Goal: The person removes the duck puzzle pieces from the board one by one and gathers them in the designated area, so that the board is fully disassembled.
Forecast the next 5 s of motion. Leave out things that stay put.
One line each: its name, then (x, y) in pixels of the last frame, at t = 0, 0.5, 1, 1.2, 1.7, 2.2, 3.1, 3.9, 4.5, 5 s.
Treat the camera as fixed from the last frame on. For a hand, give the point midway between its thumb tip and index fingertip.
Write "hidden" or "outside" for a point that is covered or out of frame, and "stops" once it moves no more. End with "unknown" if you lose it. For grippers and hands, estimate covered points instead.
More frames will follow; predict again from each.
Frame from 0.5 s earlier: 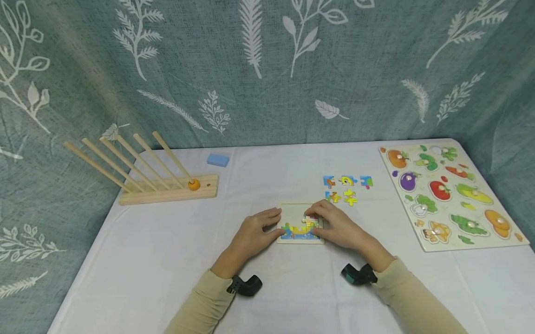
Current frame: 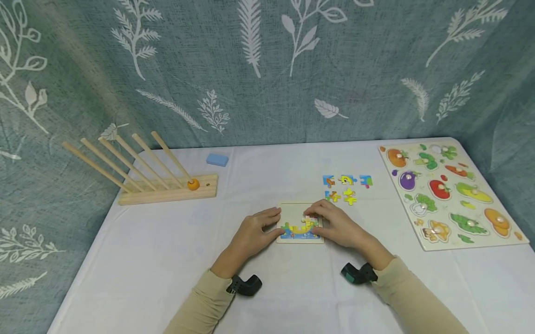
yellow and pink jigsaw piece: (309, 222) (309, 222) (309, 222) (310, 222) (310, 221) (323, 209) (367, 198) stops
right hand: (295, 220) (296, 220) (296, 219) (296, 219) (297, 217) (312, 206) (353, 195) (319, 203) (275, 224) (275, 228)

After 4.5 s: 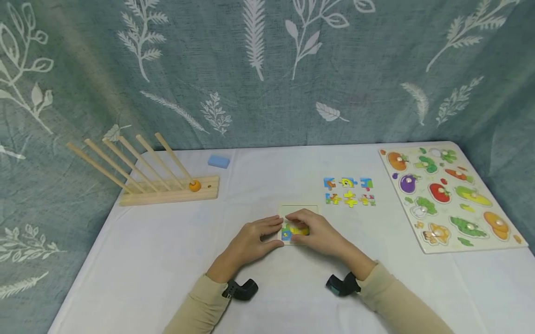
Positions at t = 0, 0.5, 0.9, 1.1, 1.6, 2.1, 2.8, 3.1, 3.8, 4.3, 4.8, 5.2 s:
blue and green corner jigsaw piece: (287, 234) (287, 233) (287, 233) (287, 232) (286, 232) (287, 231) (316, 219) (331, 217) stops
right hand: (277, 226) (276, 229) (276, 229) (276, 228) (277, 227) (279, 227) (307, 216) (322, 214) (319, 215) (299, 224) (288, 232) (288, 234)

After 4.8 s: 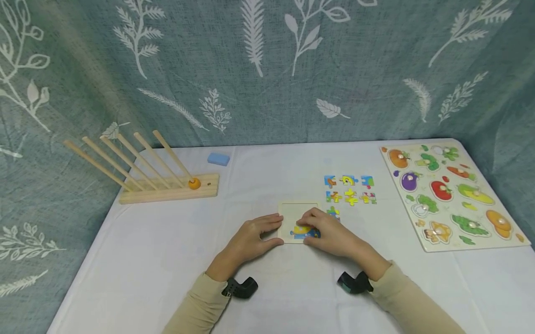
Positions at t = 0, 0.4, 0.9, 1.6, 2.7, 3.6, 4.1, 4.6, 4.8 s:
yellow and blue edge jigsaw piece: (300, 232) (301, 233) (300, 232) (299, 232) (342, 216) (353, 215) stops
right hand: (288, 230) (287, 232) (288, 229) (288, 228) (330, 213) (342, 212) (341, 210) (323, 218) (314, 222)

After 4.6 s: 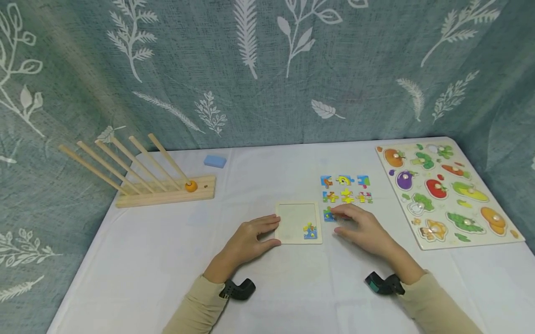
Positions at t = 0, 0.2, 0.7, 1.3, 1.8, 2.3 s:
blue and yellow corner jigsaw piece: (310, 232) (310, 232) (310, 232) (309, 232) (310, 230) (335, 219)
right hand: (320, 218) (311, 223) (298, 227) (298, 228) (297, 226) (322, 217)

